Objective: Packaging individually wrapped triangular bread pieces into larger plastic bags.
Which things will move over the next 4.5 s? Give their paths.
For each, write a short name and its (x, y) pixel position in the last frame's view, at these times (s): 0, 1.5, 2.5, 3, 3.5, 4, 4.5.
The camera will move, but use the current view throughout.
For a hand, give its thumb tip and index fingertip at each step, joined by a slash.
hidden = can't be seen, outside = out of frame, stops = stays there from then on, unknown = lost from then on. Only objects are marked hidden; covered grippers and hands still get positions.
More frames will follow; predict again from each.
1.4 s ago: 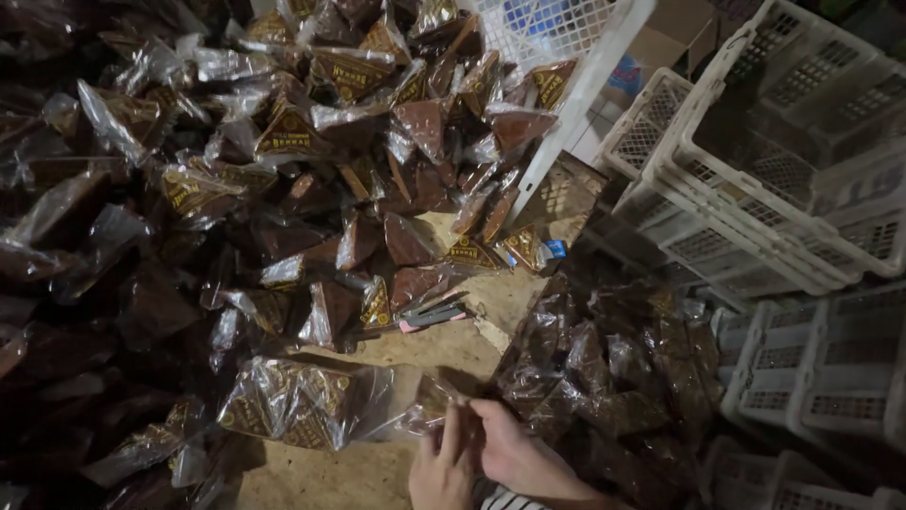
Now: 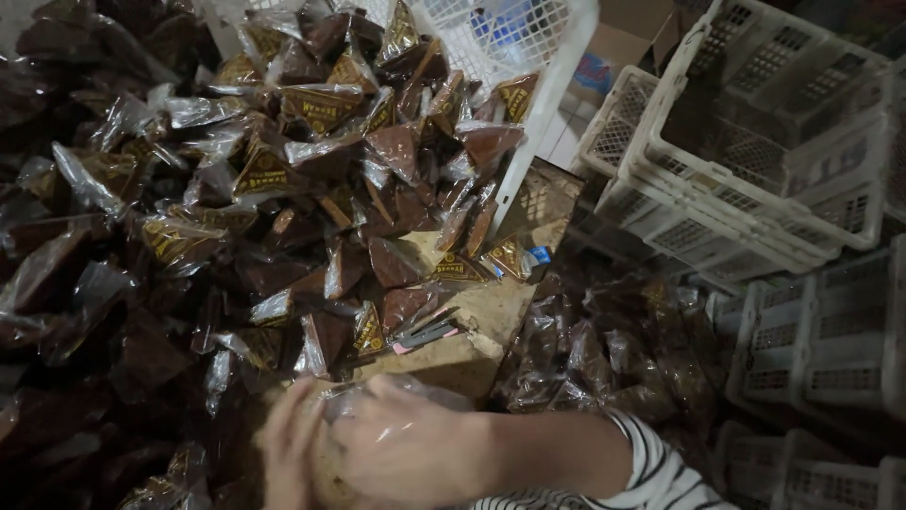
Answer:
pink and black stapler: (425, 334) (425, 334) (425, 334) (425, 334) (412, 339) (330, 475) (244, 470)
long clear plastic bag: (382, 401) (401, 396) (360, 504) (387, 478) (321, 495) (314, 508) outside
left hand: (334, 437)/(321, 397) (387, 430)/(393, 439) (355, 481)/(361, 462) (360, 455)/(350, 422) (264, 504)/outside (294, 501)/(289, 502) outside
right hand: (355, 492)/(374, 461) (393, 417)/(395, 396) (346, 480)/(358, 484) (377, 438)/(361, 439) (406, 347)/(421, 325) (316, 483)/(309, 477) (209, 508)/(243, 502)

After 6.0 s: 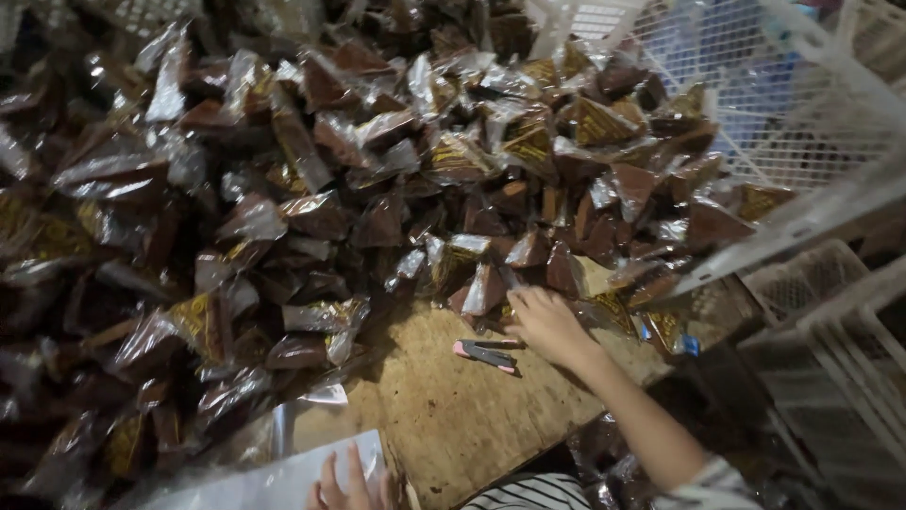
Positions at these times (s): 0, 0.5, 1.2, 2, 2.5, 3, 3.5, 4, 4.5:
long clear plastic bag: hidden hidden (325, 435) (408, 402) (419, 375) (437, 381) (447, 383) (461, 380) (450, 369)
wrapped triangular bread piece: (512, 309) (474, 357) (506, 334) (538, 310) (621, 350) (557, 300) (526, 378) (506, 435) (482, 416)
wrapped triangular bread piece: (478, 290) (478, 290) (458, 291) (478, 304) stops
left hand: (386, 474)/(352, 449) (371, 454)/(373, 418) (378, 444)/(380, 454) (400, 481)/(394, 490) (475, 440)/(438, 413) (435, 449)/(438, 440) (447, 432)/(444, 396) (456, 443)/(471, 419) (438, 447)/(450, 398)
right hand: (505, 329)/(506, 295) (467, 361)/(470, 337) (435, 306)/(457, 294) (529, 319)/(538, 303) (636, 337)/(606, 342) (548, 303)/(559, 306) (561, 413)/(490, 363) (502, 431)/(489, 375) (461, 411)/(449, 396)

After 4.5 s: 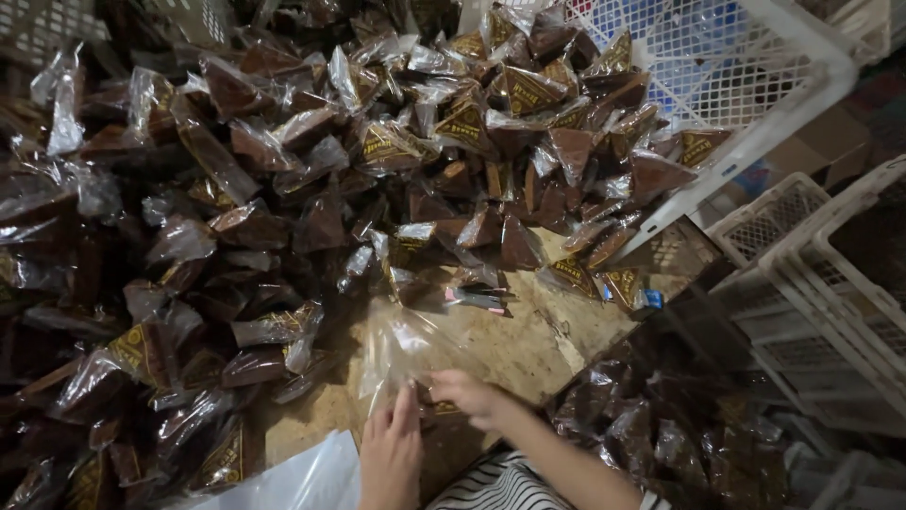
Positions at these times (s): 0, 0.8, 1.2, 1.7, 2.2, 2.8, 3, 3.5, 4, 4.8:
long clear plastic bag: (408, 357) (342, 360) (321, 354) (278, 344) (319, 374) (297, 379) (299, 364) (288, 355) (284, 371) (306, 378)
wrapped triangular bread piece: (440, 398) (389, 391) (380, 397) (365, 397) hidden hidden hidden hidden hidden hidden
wrapped triangular bread piece: (573, 275) (560, 270) (545, 287) (504, 318) (458, 352) (438, 352) (445, 359) (463, 415) (415, 382) hidden
left hand: (406, 435)/(410, 386) (405, 410)/(381, 377) (361, 363)/(260, 346) (292, 357)/(266, 350) (430, 415)/(367, 348) (400, 418)/(373, 367) (420, 411)/(374, 369) (396, 410)/(382, 362) (411, 406)/(398, 370) (455, 410)/(417, 368)
right hand: (422, 396)/(412, 384) (544, 282)/(567, 271) (543, 294)/(562, 255) (415, 330)/(392, 311) (478, 377)/(455, 337) (443, 364)/(457, 349) (443, 377)/(451, 335) (482, 436)/(467, 388) (416, 387)/(425, 372) (408, 400)/(417, 406)

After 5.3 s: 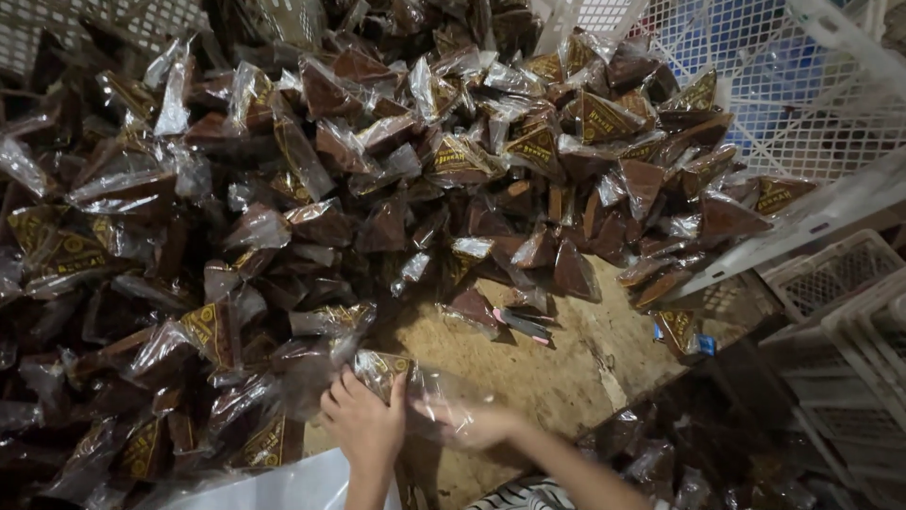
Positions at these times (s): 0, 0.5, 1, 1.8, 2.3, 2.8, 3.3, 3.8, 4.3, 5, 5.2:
long clear plastic bag: (379, 382) (385, 405) (385, 405) (408, 402) (384, 403) (375, 404) (372, 411) (374, 425) (397, 429) (388, 417) (392, 423)
wrapped triangular bread piece: (331, 320) (328, 327) (388, 307) (529, 421) (478, 411) (438, 414) hidden hidden hidden hidden hidden
wrapped triangular bread piece: (303, 354) (316, 353) (333, 351) hidden hidden hidden hidden hidden hidden hidden hidden
left hand: (400, 373)/(345, 372) (311, 348)/(286, 371) (324, 342)/(306, 332) (465, 432)/(478, 392) (463, 459)/(474, 414) (465, 449)/(447, 424) (493, 461)/(461, 446) (467, 486)/(482, 476) (434, 413)/(424, 376) (471, 455)/(416, 392) (408, 421)/(387, 379)
right hand: (446, 438)/(414, 404) (345, 325)/(374, 349) (397, 317)/(405, 283) (534, 418)/(491, 407) (494, 411)/(476, 402) (468, 445)/(460, 436) (469, 423)/(450, 424) (445, 467)/(423, 437) (442, 448)/(445, 462) (414, 444)/(401, 415) (430, 435)/(398, 388)

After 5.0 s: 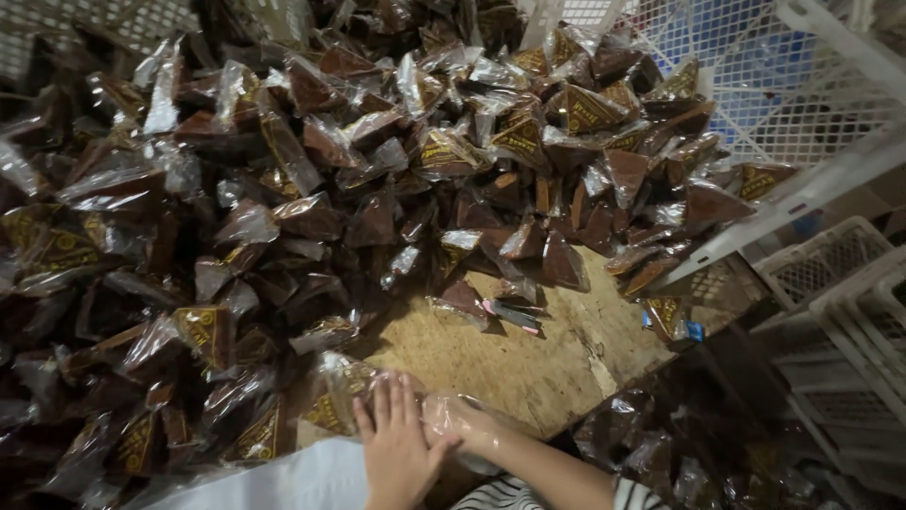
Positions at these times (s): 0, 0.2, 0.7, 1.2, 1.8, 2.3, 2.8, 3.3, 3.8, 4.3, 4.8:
long clear plastic bag: (379, 401) (380, 404) (397, 403) (382, 409) (377, 407) (385, 405) (388, 409) (393, 406) (394, 409) (381, 414) (396, 420)
wrapped triangular bread piece: (562, 264) (562, 264) (554, 249) (502, 320) (432, 340) (549, 385) (520, 408) (480, 402) (459, 413) (425, 421) (425, 420)
left hand: (463, 436)/(407, 376) (401, 406)/(379, 366) (398, 402)/(340, 370) (524, 413)/(521, 395) (471, 429)/(482, 413) (471, 417)/(472, 389) (476, 453)/(506, 408) (470, 469)/(501, 415) (496, 449)/(500, 414) (492, 464)/(483, 455) (405, 379)/(397, 388)
right hand: (409, 431)/(396, 404) (422, 419)/(389, 374) (538, 277)/(522, 230) (498, 325)/(499, 306) (440, 357)/(426, 317) (567, 417)/(551, 358) (512, 420)/(515, 385) (489, 449)/(478, 432) (487, 410)/(490, 426) (445, 429)/(450, 439) (433, 443)/(428, 427)

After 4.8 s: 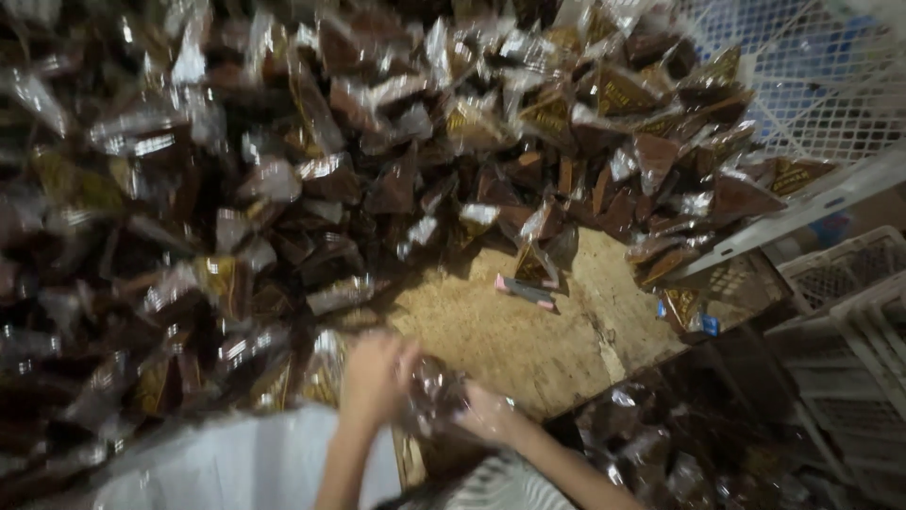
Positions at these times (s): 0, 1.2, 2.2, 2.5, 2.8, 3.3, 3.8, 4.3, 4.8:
long clear plastic bag: (403, 385) (397, 370) (403, 354) (383, 362) (382, 363) (390, 360) (385, 361) (386, 366) (390, 386)
wrapped triangular bread piece: (432, 390) (416, 362) (379, 345) (379, 354) (376, 356) (381, 359) (379, 360) (376, 362) hidden
wrapped triangular bread piece: (535, 262) (535, 262) (535, 262) (533, 258) (548, 284) (554, 248) (549, 327) (499, 376) (447, 399)
left hand: (416, 346)/(407, 355) (420, 387)/(399, 316) (416, 368)/(339, 312) (553, 390)/(543, 346) (491, 370)/(491, 370) (483, 371)/(499, 363) (471, 383)/(481, 351) (483, 419)/(486, 363) (508, 444)/(513, 423)
right hand: (438, 411)/(434, 397) (445, 387)/(462, 399) (478, 357)/(457, 346) (518, 269)/(546, 258) (534, 290)/(551, 280) (570, 256)/(554, 246) (545, 328)/(519, 310) (503, 371)/(494, 362) (479, 403)/(473, 375)

